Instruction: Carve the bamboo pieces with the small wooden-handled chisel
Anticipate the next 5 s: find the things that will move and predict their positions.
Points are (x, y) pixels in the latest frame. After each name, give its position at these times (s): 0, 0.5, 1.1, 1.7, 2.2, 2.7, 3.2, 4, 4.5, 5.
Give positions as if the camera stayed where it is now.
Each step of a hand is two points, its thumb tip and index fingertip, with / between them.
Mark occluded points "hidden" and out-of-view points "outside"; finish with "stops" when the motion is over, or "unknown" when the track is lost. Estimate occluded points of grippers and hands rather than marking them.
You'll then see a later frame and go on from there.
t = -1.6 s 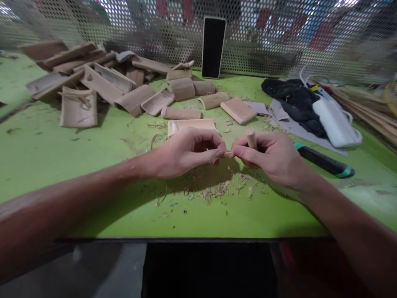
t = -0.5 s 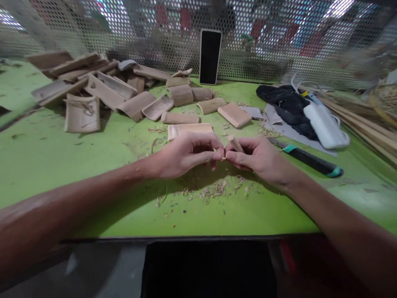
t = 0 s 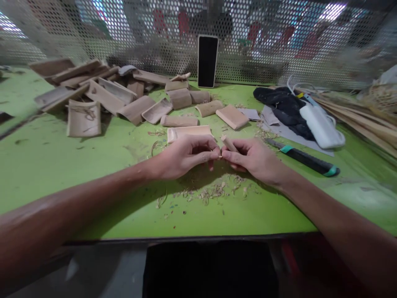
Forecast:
small wooden-handled chisel: (230, 146) (241, 150) (229, 160) (231, 131) (270, 105) (241, 123) (234, 125) (237, 125) (241, 122) (241, 124)
thin bamboo sliver: (220, 156) (219, 157) (216, 153) (213, 130) (241, 116) (227, 125) (225, 128) (226, 127) (229, 121) (229, 123)
left hand: (222, 155)/(219, 161) (218, 157)/(215, 162) (220, 157)/(212, 159) (209, 130)/(205, 137) (239, 116)/(245, 114) (226, 125)/(224, 131) (219, 130)/(217, 134) (221, 128)/(219, 132) (222, 128)/(228, 128) (225, 129)/(224, 131)
right hand: (218, 159)/(225, 162) (221, 155)/(229, 164) (223, 158)/(225, 163) (233, 130)/(227, 134) (258, 105)/(255, 111) (233, 128)/(229, 130) (232, 132)/(226, 128) (231, 133)/(225, 132) (233, 127)/(234, 133) (232, 128)/(230, 133)

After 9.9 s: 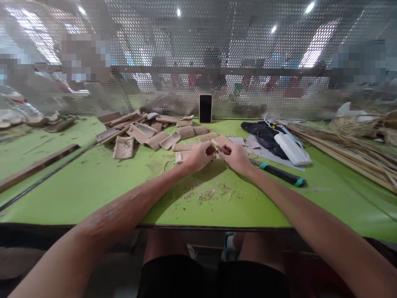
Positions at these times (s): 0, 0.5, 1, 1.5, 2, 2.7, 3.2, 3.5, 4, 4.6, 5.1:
left hand: (211, 155)/(213, 154) (210, 156)/(210, 156) (212, 157)/(212, 157) (213, 155)/(212, 156) (209, 148)/(210, 150) (215, 149)/(211, 152) (217, 151)/(212, 154) (216, 151)/(210, 155) (218, 154)/(214, 156) (221, 156)/(214, 158) (221, 159)/(215, 160)
right hand: (218, 152)/(221, 155) (218, 156)/(223, 158) (218, 157)/(224, 158) (218, 153)/(224, 157) (216, 147)/(215, 150) (217, 146)/(216, 150) (217, 149)/(219, 154) (218, 154)/(218, 156) (218, 148)/(223, 155) (216, 153)/(217, 156) (215, 155)/(224, 160)

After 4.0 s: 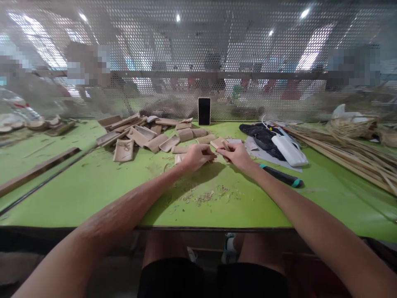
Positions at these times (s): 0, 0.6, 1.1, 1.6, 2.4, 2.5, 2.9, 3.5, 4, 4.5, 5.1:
small wooden-handled chisel: (226, 147) (224, 150) (222, 153) (223, 153) (230, 147) (230, 147) (233, 147) (233, 150) (236, 145) (237, 142) (236, 142)
left hand: (217, 156)/(212, 158) (219, 158)/(213, 160) (219, 161)/(213, 162) (221, 164)/(216, 164) (219, 159)/(212, 160) (220, 159)/(212, 159) (219, 160)/(216, 162) (216, 157)/(215, 159) (212, 153)/(210, 155) (210, 153)/(209, 156) (206, 150)/(210, 149)
right hand: (216, 150)/(221, 157) (214, 154)/(216, 158) (213, 157)/(222, 162) (214, 159)/(220, 162) (218, 148)/(220, 154) (219, 147)/(220, 152) (222, 144)/(225, 150) (225, 142)/(224, 147) (237, 130)/(233, 140) stops

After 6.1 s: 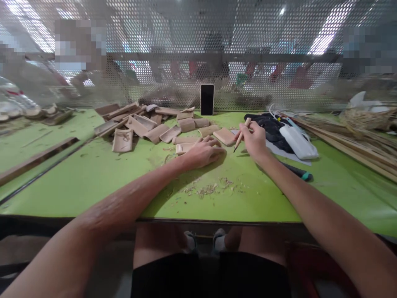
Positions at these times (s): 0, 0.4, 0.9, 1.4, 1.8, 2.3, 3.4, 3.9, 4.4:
small wooden-handled chisel: (241, 135) (242, 135) (238, 140) (236, 143) (238, 145) (244, 141) (241, 146) stops
left hand: (221, 156)/(225, 152) (222, 161)/(225, 159) (221, 160)/(224, 163) (222, 165)/(221, 165) (218, 161)/(219, 161) (225, 162)/(225, 161) stops
right hand: (238, 122)/(241, 129) (240, 120)/(239, 123) (241, 113)/(235, 127) (236, 123)/(232, 140) (227, 148)/(231, 154) (234, 141)/(235, 149) (229, 148)/(232, 152) (229, 151)/(230, 154) (227, 150)/(229, 155)

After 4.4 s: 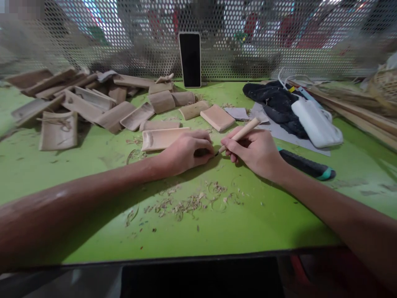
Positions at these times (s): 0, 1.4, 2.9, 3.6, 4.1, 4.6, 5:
small wooden-handled chisel: (239, 137) (228, 137) (230, 132) (231, 131) (227, 129) (226, 129) (232, 131)
right hand: (219, 142)/(224, 147) (212, 106)/(218, 132) (224, 84)/(231, 134) (230, 79)/(233, 129) (218, 87)/(225, 133) (208, 99)/(222, 133) (215, 91)/(231, 133)

